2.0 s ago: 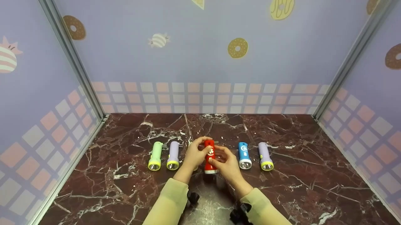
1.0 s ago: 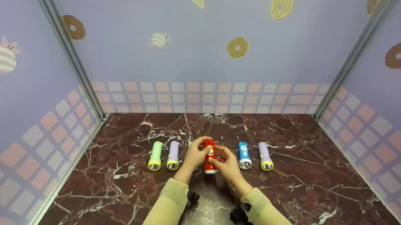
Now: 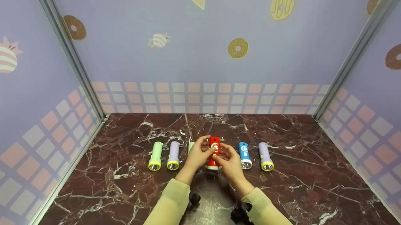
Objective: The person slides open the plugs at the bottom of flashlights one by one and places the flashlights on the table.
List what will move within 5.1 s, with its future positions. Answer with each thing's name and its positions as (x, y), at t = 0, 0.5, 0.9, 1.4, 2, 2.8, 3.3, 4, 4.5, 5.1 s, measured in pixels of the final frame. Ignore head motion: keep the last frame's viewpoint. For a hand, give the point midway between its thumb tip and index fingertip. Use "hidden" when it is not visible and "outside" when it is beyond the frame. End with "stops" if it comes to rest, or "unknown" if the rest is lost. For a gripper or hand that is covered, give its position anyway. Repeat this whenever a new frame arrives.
left hand: (211, 140) (210, 140) (208, 139) (205, 138) (206, 139) (209, 145) (209, 148) (210, 151) stops

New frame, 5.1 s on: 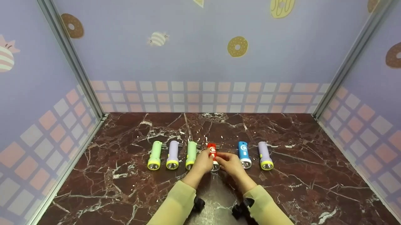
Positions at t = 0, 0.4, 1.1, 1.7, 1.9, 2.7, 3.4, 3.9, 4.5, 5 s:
left hand: (210, 151) (210, 151) (209, 149) (208, 141) (214, 139) (236, 142) (238, 148) (239, 148) (238, 147) (236, 144)
right hand: (213, 154) (214, 154) (215, 152) (225, 143) (233, 140) (246, 142) (245, 147) (244, 150) (244, 147) (241, 144)

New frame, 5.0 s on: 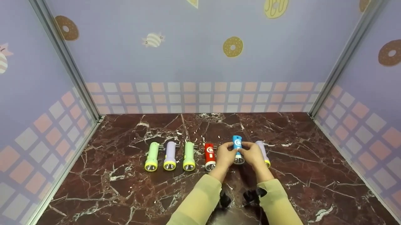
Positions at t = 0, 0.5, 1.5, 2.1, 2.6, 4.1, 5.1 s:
blue flashlight: (238, 150) (234, 147) (221, 146) (217, 146) (213, 147) (214, 148) (211, 150)
left hand: (233, 143) (229, 141) (217, 141) (212, 141) (207, 137) (209, 137) (204, 134)
right hand: (238, 143) (235, 141) (223, 141) (218, 141) (214, 143) (213, 142) (211, 144)

